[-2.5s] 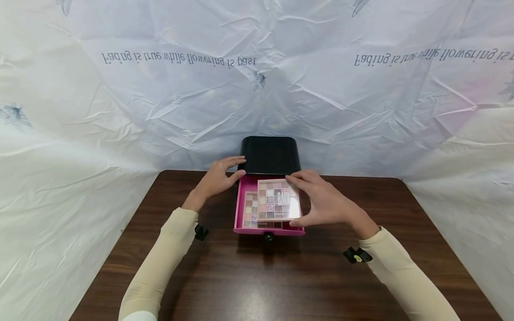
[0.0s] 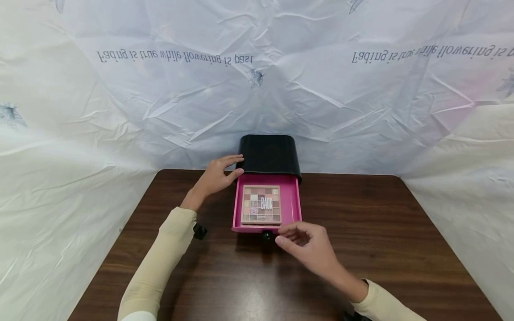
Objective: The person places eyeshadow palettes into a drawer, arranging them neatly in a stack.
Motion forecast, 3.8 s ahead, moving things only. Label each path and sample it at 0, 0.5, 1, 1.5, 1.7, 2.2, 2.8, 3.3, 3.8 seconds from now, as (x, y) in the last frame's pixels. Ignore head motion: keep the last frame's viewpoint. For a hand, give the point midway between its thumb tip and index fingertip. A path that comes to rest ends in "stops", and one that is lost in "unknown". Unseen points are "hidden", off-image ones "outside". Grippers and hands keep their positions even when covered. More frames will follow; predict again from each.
square eyeshadow palette: (261, 204) (261, 204) (261, 204) (261, 204) (261, 202) (262, 188) (262, 180) stops
pink drawer with black knob: (267, 204) (267, 204) (267, 204) (268, 205) (268, 204) (269, 196) (268, 190) stops
right hand: (280, 239) (270, 261) (267, 246) (265, 242) (266, 240) (266, 222) (265, 204) (264, 195) (264, 197)

